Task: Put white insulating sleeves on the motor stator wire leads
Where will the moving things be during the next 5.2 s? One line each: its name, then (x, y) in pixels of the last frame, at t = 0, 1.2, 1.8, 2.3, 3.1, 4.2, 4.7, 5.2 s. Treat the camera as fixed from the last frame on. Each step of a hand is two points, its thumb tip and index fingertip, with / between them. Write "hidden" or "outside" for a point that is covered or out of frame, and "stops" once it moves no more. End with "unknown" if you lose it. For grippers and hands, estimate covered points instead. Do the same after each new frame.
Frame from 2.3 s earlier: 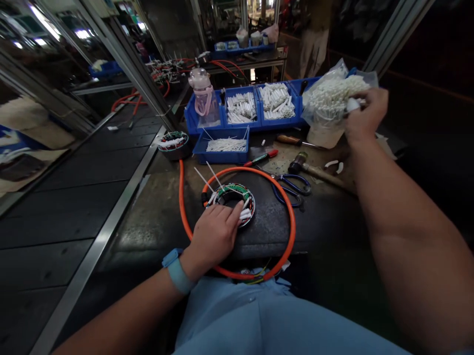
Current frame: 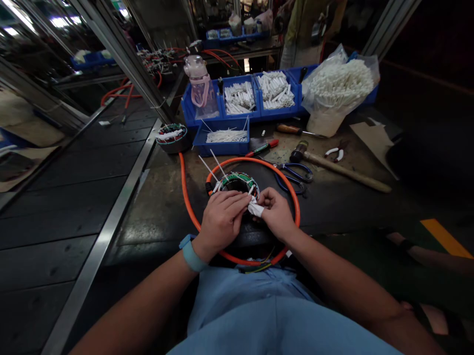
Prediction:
left hand: (244, 209)/(254, 199) (249, 206)/(242, 205) (250, 203)/(252, 184) (245, 207)/(248, 184) (245, 207)/(245, 184) (247, 207)/(246, 180) (248, 207)/(255, 198) (246, 207)/(253, 196)
right hand: (249, 208)/(260, 206) (242, 191)/(246, 195) (351, 82)/(353, 73) (374, 47)/(368, 52) (299, 265)/(296, 262) (301, 263)/(292, 260) (261, 217)/(266, 207) (253, 207)/(258, 208)

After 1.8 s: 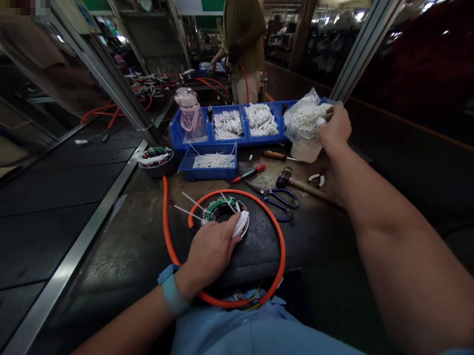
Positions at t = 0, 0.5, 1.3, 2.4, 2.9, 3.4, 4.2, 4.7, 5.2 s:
left hand: (238, 236)/(240, 215) (232, 242)/(236, 217) (232, 241)/(233, 216) (235, 241)/(234, 212) (235, 242)/(243, 232) (233, 242)/(241, 228) (244, 248)/(230, 237) (235, 236)/(224, 238) (236, 234)/(226, 239)
right hand: (326, 121)/(327, 114) (341, 97)/(336, 99) (291, 310)/(287, 310) (293, 309)/(282, 308) (249, 255)/(254, 241) (241, 242)/(246, 242) (233, 218)/(237, 223) (233, 211)/(239, 219) (318, 129)/(317, 126)

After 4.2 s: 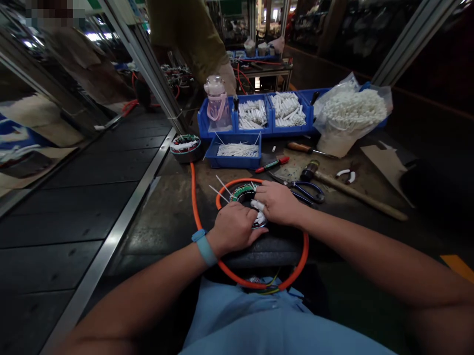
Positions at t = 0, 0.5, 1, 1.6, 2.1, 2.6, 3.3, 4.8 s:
motor stator with orange cable: (247, 204) (251, 205) (255, 203) (255, 204) stops
left hand: (267, 233)/(252, 222) (259, 222)/(247, 222) (260, 220)/(249, 224) (254, 222)/(261, 210) (250, 223)/(262, 206) (249, 222)/(259, 204) (250, 223)/(258, 202) (248, 224)/(259, 220)
right hand: (256, 205)/(260, 211) (258, 198)/(262, 206) (352, 119)/(351, 117) (329, 202)/(328, 199) (313, 307)/(303, 303) (291, 312)/(283, 312) (283, 318)/(272, 317) (258, 248)/(260, 236)

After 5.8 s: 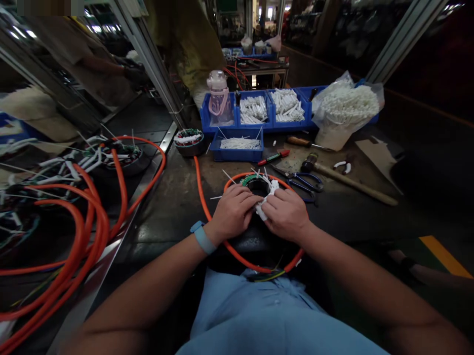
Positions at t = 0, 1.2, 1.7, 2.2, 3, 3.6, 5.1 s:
motor stator with orange cable: (257, 192) (254, 197) (249, 205) (248, 206) (249, 205) (249, 204) (243, 205)
blue-handled scissors: (299, 181) (299, 181) (298, 182) (323, 184) (298, 208) (291, 198) (270, 195)
left hand: (255, 209)/(264, 199) (259, 221)/(251, 211) (246, 228)/(250, 212) (244, 226)/(247, 217) (251, 194)/(250, 182) (245, 184)/(247, 184) (228, 176)/(230, 179)
right hand: (260, 216)/(266, 219) (266, 192)/(261, 194) (306, 194)/(298, 180) (319, 198)/(311, 183) (303, 206)/(292, 199) (296, 194)/(289, 190) (268, 188)/(264, 187)

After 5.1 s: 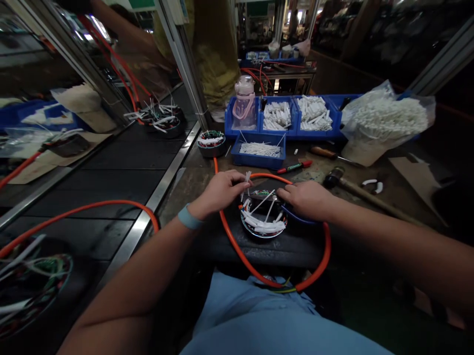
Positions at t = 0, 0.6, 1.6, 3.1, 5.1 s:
motor stator with orange cable: (263, 215) (266, 215) (267, 214) (263, 222) (190, 174)
blue-handled scissors: (289, 206) (301, 230) (298, 223) (339, 201) (339, 201)
bunch of white cable tie offcuts: (247, 181) (257, 217) (234, 191) hidden hidden
left hand: (250, 183)/(251, 186) (274, 216)/(270, 217) (243, 190)/(242, 194) (287, 231)/(290, 221) (155, 174)/(182, 167)
right hand: (288, 199)/(284, 198) (307, 226)/(298, 222) (307, 221)/(300, 218) (408, 132)/(357, 147) (224, 255)/(221, 253)

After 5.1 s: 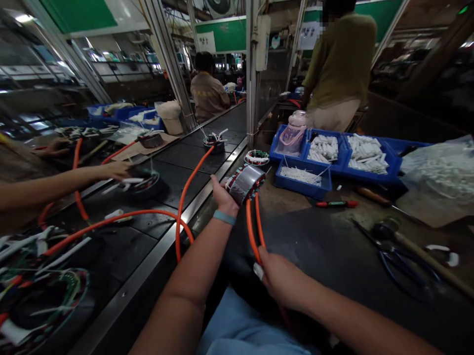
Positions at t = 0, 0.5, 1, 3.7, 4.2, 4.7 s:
orange stator cable: (152, 211) (152, 211) (152, 211) (184, 227) (124, 297) outside
left hand: (214, 176)/(236, 175) (218, 170)/(233, 184) (212, 168)/(230, 177) (217, 267)/(203, 255) unknown
right hand: (257, 268)/(252, 265) (259, 209)/(254, 199) (260, 241)/(258, 212) unknown

